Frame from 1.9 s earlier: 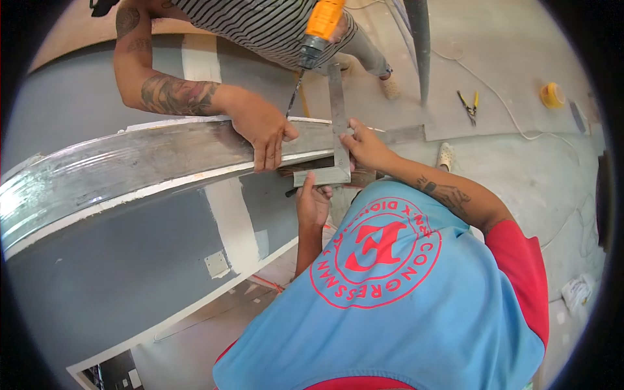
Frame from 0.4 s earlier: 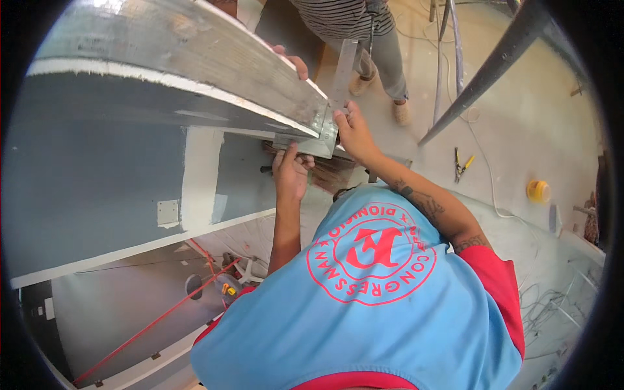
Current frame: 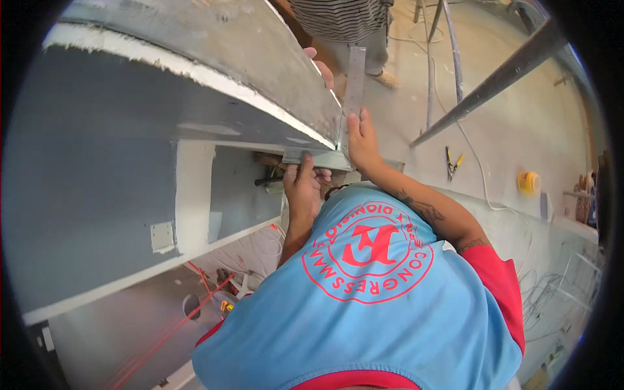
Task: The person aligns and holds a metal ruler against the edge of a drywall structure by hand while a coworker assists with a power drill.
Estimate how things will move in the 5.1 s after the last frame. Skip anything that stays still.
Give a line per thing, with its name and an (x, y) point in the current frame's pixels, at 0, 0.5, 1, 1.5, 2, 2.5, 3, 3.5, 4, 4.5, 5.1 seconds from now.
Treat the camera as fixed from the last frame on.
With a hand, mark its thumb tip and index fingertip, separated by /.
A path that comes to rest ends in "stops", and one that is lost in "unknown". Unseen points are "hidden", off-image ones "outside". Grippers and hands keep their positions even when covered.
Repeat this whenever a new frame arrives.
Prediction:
left hand: (307, 155)/(315, 155) (309, 161)/(316, 158) (309, 159)/(320, 167) (309, 159)/(320, 168) (308, 160)/(317, 157) (310, 163)/(315, 155) (310, 167)/(320, 168) (308, 159)/(323, 157) (307, 185)/(310, 179) (304, 184)/(309, 178) (317, 165)/(303, 155)
right hand: (352, 113)/(353, 107) (354, 116)/(349, 110) (353, 113)/(350, 107) (354, 112)/(345, 109) (354, 112)/(345, 106) (353, 113)/(345, 108) (352, 120)/(346, 119) (355, 116)/(353, 111) (350, 122)/(347, 119) (351, 120)/(348, 110) (348, 131)/(348, 124)

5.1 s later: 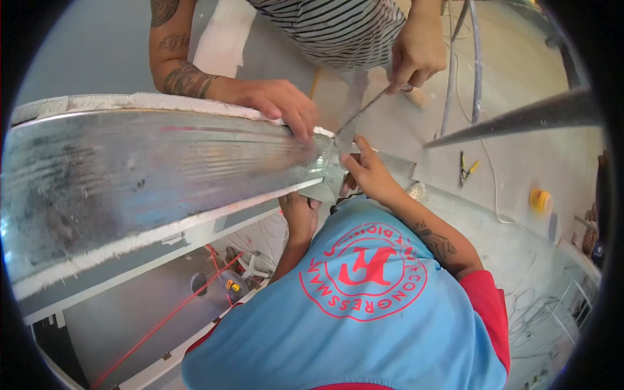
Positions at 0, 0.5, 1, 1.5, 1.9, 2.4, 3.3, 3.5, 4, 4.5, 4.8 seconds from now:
left hand: (310, 184)/(299, 170) (292, 174)/(293, 162) (287, 174)/(296, 165) (287, 174)/(294, 165) (289, 175)/(291, 165) (292, 174)/(289, 165) (317, 181)/(322, 171) (315, 181)/(325, 176) (318, 180)/(330, 177) (317, 180)/(325, 175) (315, 176)/(323, 174)
right hand: (341, 156)/(346, 144) (340, 157)/(341, 141) (344, 163)/(345, 139) (345, 163)/(346, 139) (345, 164)/(347, 137) (348, 163)/(354, 140) (354, 155)/(359, 134) (361, 156)/(366, 136) (355, 174)/(358, 154) (342, 174)/(350, 148) (346, 167)/(357, 142)

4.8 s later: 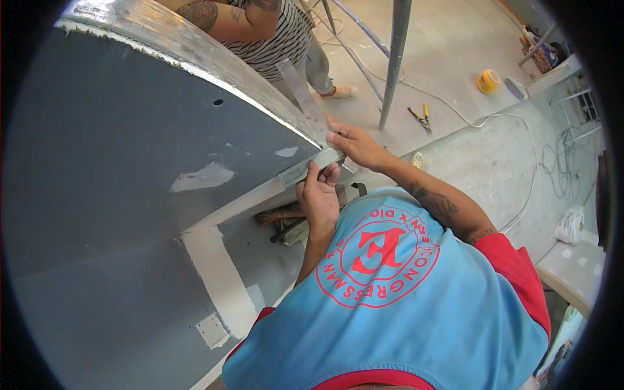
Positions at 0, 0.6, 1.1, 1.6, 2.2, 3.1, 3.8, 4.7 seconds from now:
metal L-shaped try square ruler: (315, 117) (314, 117) (315, 118) (319, 126) (318, 129) (315, 117) stops
right hand: (329, 136)/(323, 119) (327, 136)/(322, 117) (328, 137)/(323, 119) (322, 110)/(304, 97) (312, 112)/(293, 106) (337, 133)/(339, 152) (333, 142)/(332, 159) (333, 144)/(332, 163)

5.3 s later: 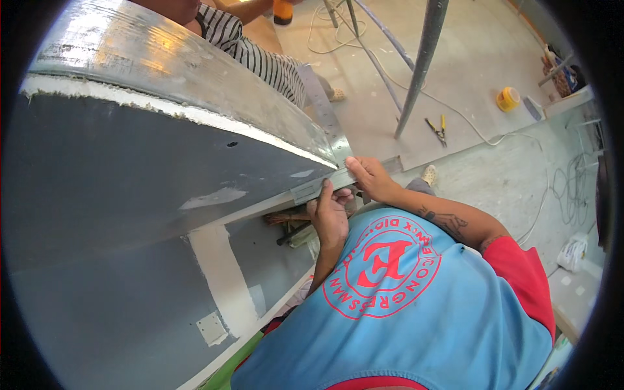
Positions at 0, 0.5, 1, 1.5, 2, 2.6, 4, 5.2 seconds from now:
metal L-shaped try square ruler: (333, 132) (334, 131) (327, 131) (324, 144) (319, 142) (319, 145) (329, 144) (326, 144)
left hand: (327, 182)/(329, 176) (326, 177)/(331, 175) (316, 196)/(314, 189) (311, 199)/(311, 197) (305, 196)/(308, 191) (305, 197)/(307, 191) (313, 192)/(306, 194) (312, 196)/(305, 197)
right hand: (349, 160)/(347, 179) (348, 157)/(353, 177) (341, 174)/(360, 186) (341, 174)/(358, 185) (416, 117)/(419, 130) (406, 120)/(409, 133) (335, 149)/(346, 162) (335, 153)/(343, 169)

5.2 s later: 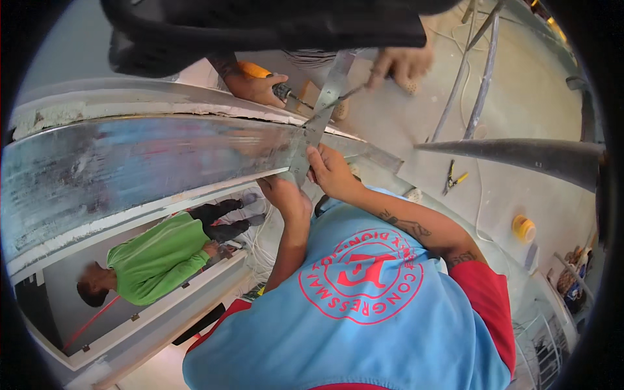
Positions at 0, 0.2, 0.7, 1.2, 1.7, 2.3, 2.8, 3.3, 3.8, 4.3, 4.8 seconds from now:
metal L-shaped try square ruler: (314, 130) (313, 135) (312, 133) (312, 132) (314, 131) (314, 132) (316, 128) (319, 132) (324, 129) stops
left hand: (265, 165)/(264, 156) (266, 165)/(263, 156) (272, 167)/(267, 156) (263, 163)/(263, 154) (264, 163)/(266, 156) (267, 162)/(266, 154) (266, 163)/(264, 154) (268, 165)/(265, 159) (272, 167)/(276, 161) (286, 158)/(276, 155) (277, 160)/(280, 151)
right hand: (309, 148)/(308, 163) (309, 149)/(308, 164) (305, 159)/(302, 159) (310, 144)/(310, 161) (310, 147)/(307, 159) (311, 144)/(306, 153) (318, 138)/(317, 127) (316, 159)/(313, 132) (323, 154)/(323, 136) (326, 148)/(327, 131) (328, 149)/(328, 132)

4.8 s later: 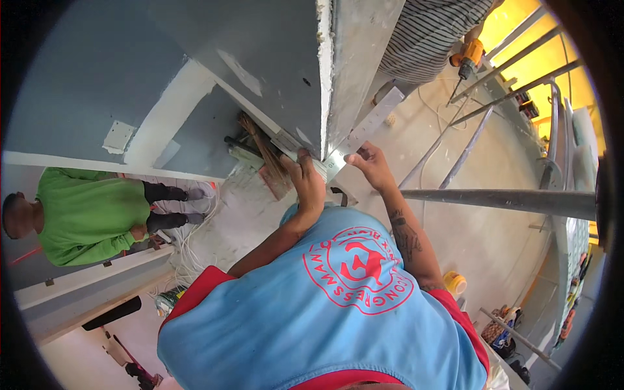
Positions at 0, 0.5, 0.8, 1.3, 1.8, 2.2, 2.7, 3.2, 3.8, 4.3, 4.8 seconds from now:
metal L-shaped try square ruler: (353, 141) (347, 144) (347, 142) (346, 142) (348, 140) (348, 139) (346, 139) (347, 137) (346, 137) (346, 140) (338, 140)
left hand: (304, 150)/(299, 145) (299, 153)/(298, 143) (298, 154)/(289, 144) (297, 157)/(295, 149) (297, 153)/(285, 152) (298, 155)/(285, 151) (295, 152)/(283, 146) (293, 153)/(281, 148) (294, 155)/(275, 148) (294, 157)/(282, 149) (290, 163)/(283, 158)

